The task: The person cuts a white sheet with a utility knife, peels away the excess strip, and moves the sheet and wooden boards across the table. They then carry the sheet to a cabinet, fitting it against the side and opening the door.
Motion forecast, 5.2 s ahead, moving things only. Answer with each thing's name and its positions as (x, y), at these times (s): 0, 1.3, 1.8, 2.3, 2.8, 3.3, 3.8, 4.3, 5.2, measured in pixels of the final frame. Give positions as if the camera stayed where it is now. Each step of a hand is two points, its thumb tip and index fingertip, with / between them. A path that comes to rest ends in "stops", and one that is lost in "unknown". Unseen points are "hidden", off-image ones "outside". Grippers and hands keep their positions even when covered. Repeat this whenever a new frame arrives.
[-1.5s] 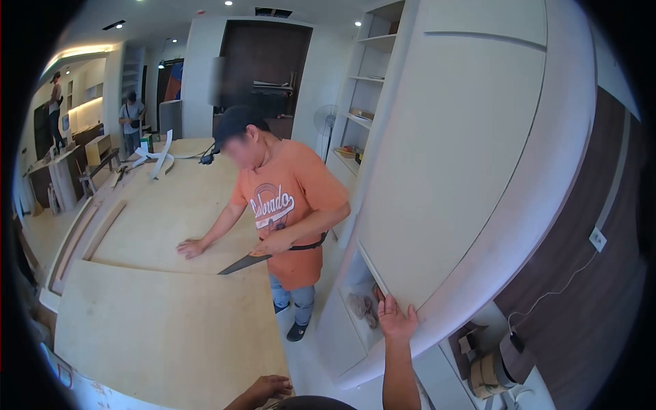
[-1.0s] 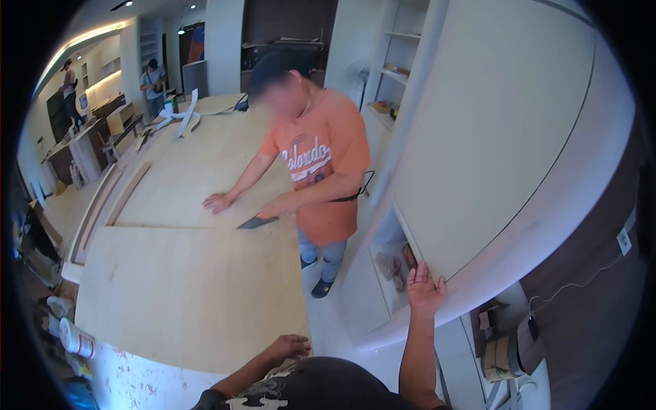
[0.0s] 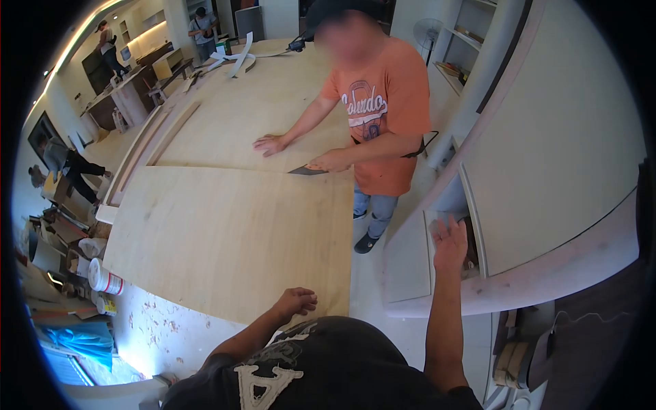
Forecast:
left hand: (314, 297)/(314, 296) (341, 293)/(342, 292) (428, 296)/(427, 299) (457, 277)/(457, 282) (448, 278)/(448, 288) (445, 289)/(446, 300) (442, 288)/(442, 299) (450, 322)/(452, 330) (435, 325)/(435, 336)
right hand: (458, 226)/(460, 222) (467, 288)/(462, 282) (538, 321)/(528, 315) (532, 295)/(530, 286) (546, 295)/(536, 284) (547, 303)/(538, 291) (540, 321)/(530, 310) (547, 315)/(536, 302) (533, 364)/(527, 349)

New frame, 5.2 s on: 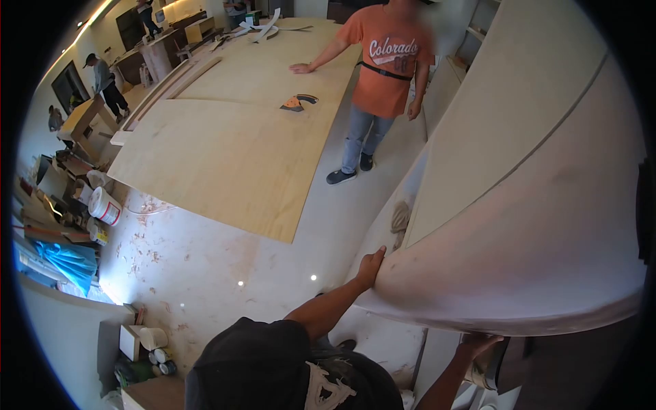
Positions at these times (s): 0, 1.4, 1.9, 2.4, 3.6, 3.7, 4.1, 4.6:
white cabinet door: (504, 118) (504, 118) (505, 122) (428, 49) (370, 25) (372, 24) (376, 26) (403, 34)
left hand: (383, 248)/(385, 267) (426, 217)/(424, 231) (429, 219)/(430, 241) (359, 172)/(366, 191) (305, 124)/(316, 127) (304, 133)/(318, 135) (310, 131)/(317, 135) (318, 147)/(324, 153)
right hand: (504, 338)/(498, 322) (419, 345)/(431, 344) (375, 312)/(392, 319) (371, 310)/(385, 314) (455, 136)/(465, 132) (463, 133)/(470, 128) (473, 138)/(482, 138) (490, 124)/(496, 132)

